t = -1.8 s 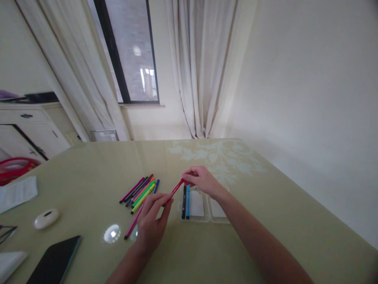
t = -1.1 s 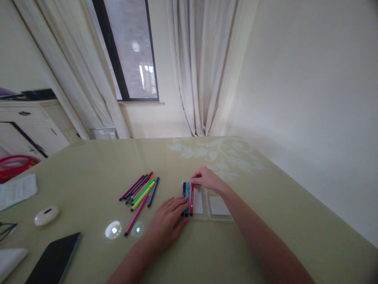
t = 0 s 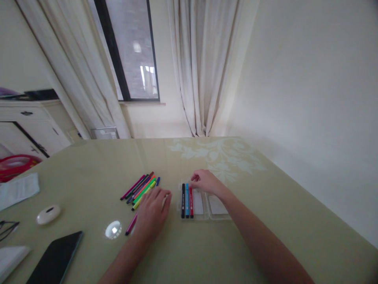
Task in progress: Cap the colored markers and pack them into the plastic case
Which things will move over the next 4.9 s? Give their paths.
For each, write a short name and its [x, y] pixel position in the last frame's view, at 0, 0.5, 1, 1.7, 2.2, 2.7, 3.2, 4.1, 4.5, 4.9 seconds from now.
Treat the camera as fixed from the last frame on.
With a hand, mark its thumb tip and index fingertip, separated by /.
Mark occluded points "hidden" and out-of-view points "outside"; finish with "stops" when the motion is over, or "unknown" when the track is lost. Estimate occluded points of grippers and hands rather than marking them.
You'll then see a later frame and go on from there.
dark blue marker: [157, 183] [163, 190] [175, 194] [196, 200] stops
pink marker: [132, 224] [132, 224] [132, 224] [132, 224] [132, 224] [132, 224] [149, 212] [172, 195] [180, 188] [185, 192]
left hand: [169, 196]/[170, 195] [159, 193]/[157, 195] [176, 201]/[175, 200] [190, 219]/[198, 208] [190, 219]/[200, 210] [189, 219]/[200, 212] [148, 194]/[146, 195] [170, 192]/[172, 190] [177, 195]/[177, 192] [183, 204]/[184, 198]
right hand: [190, 186]/[191, 182] [187, 179]/[188, 181] [181, 175]/[182, 176] [193, 185]/[191, 187] [194, 194]/[192, 188] [194, 196]/[192, 188] [192, 180]/[194, 180] [172, 189]/[173, 188] [187, 174]/[187, 173] [187, 178]/[189, 172]

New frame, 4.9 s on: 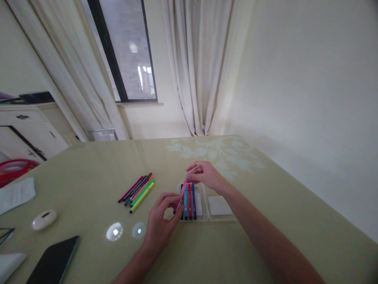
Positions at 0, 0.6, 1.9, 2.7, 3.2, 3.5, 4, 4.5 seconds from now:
pink marker: [182, 193] [197, 201] [198, 200] [199, 197] stops
yellow marker: [142, 197] [142, 197] [142, 197] [156, 193] [188, 197] [193, 196] [203, 200] [203, 199]
left hand: [182, 205]/[183, 199] [190, 224]/[199, 209] [184, 223]/[202, 211] [153, 195]/[151, 198] [185, 197]/[183, 197] [192, 194]/[191, 191] [202, 220]/[204, 203] [203, 221]/[205, 209]
right hand: [185, 178]/[187, 172] [193, 184]/[193, 183] [197, 194]/[194, 188] [193, 183]/[192, 182] [190, 182]/[192, 182] [193, 179]/[195, 176] [196, 182]/[198, 181] [197, 191]/[196, 187]

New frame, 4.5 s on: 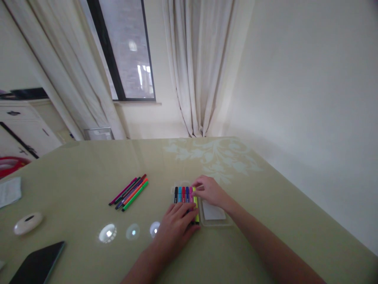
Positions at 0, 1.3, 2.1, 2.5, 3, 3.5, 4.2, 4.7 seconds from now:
yellow marker: [196, 204] [195, 199] [195, 200] [185, 198] stops
bright green marker: [135, 196] [135, 196] [135, 196] [135, 196] [135, 196] [143, 194] [184, 203] [193, 203]
clear plastic marker case: [200, 207] [199, 204] [199, 204] [195, 203] [189, 208] stops
left hand: [197, 226]/[199, 213] [196, 219]/[200, 212] [198, 221]/[200, 215] [193, 221]/[195, 212] [143, 193]/[143, 189] [143, 195]/[141, 196] [184, 206]/[186, 199] [191, 217]/[197, 207]
right hand: [192, 194]/[191, 189] [194, 201]/[192, 188] [194, 194]/[192, 188] [195, 190]/[193, 181] [195, 192]/[192, 185] [197, 191]/[192, 186] [191, 182]/[192, 183] [192, 182]/[193, 181]

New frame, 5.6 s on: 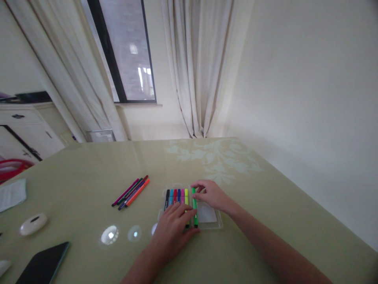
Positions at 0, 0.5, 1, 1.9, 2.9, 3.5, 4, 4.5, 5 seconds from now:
bright green marker: [195, 207] [194, 206] [194, 207] [192, 198] stops
orange marker: [138, 193] [138, 193] [138, 193] [148, 189] [205, 201] [197, 208] [197, 208] [195, 194] [193, 183]
left hand: [195, 229]/[198, 212] [195, 226]/[198, 215] [197, 233]/[198, 217] [144, 193]/[142, 194] [195, 220]/[201, 210] [199, 231]/[200, 224] [201, 234]/[203, 224] [198, 218]/[202, 205] [196, 208]/[201, 194]
right hand: [193, 196]/[190, 188] [192, 203]/[189, 190] [192, 203]/[190, 190] [204, 197]/[201, 193] [209, 185]/[209, 181] [197, 206]/[192, 201] [202, 218]/[192, 205] [200, 203]/[192, 195] [200, 194]/[191, 187]

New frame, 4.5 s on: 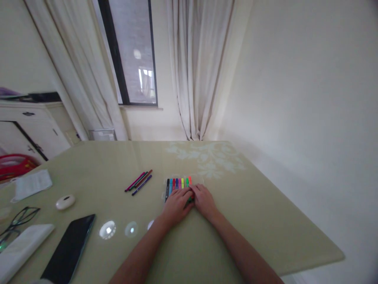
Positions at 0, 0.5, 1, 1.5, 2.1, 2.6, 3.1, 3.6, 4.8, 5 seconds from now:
orange marker: [191, 185] [189, 177] [189, 177] [187, 177] [188, 177] [188, 178] [189, 179] [188, 182] [186, 184] [186, 184]
dark purple marker: [142, 185] [142, 185] [142, 185] [142, 185] [142, 185] [142, 185] [142, 185] [142, 185] [186, 185] [196, 180]
left hand: [192, 203]/[196, 194] [191, 196]/[195, 186] [190, 195]/[194, 187] [189, 195]/[192, 186] [188, 194]/[194, 186] [189, 195]/[195, 191] [189, 195]/[195, 194] [187, 196]/[192, 192] [185, 194]/[184, 188] [187, 201]/[188, 189]
right hand: [194, 193]/[187, 187] [194, 186]/[187, 181] [195, 187]/[188, 182] [194, 188]/[187, 183] [195, 189]/[189, 182] [195, 190]/[187, 185] [193, 188]/[186, 184] [192, 187]/[185, 185] [189, 181]/[188, 183] [198, 175]/[197, 178]

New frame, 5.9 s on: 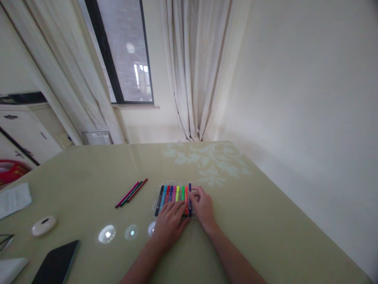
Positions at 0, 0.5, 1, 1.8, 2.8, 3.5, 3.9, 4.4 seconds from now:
brown marker: [137, 191] [137, 191] [137, 191] [140, 190] [197, 195] [191, 195] [191, 195] [192, 199]
left hand: [187, 217]/[190, 204] [186, 215]/[194, 207] [179, 206]/[183, 198] [137, 195]/[136, 195] [187, 214]/[192, 203] [184, 215]/[195, 206] [183, 215]/[196, 206] [168, 199]/[172, 194]
right hand: [189, 192]/[190, 190] [193, 199]/[187, 197] [195, 199]/[187, 191] [197, 195]/[191, 190] [198, 186]/[197, 183] [194, 195]/[190, 197] [196, 200]/[187, 197] [198, 197]/[190, 194]

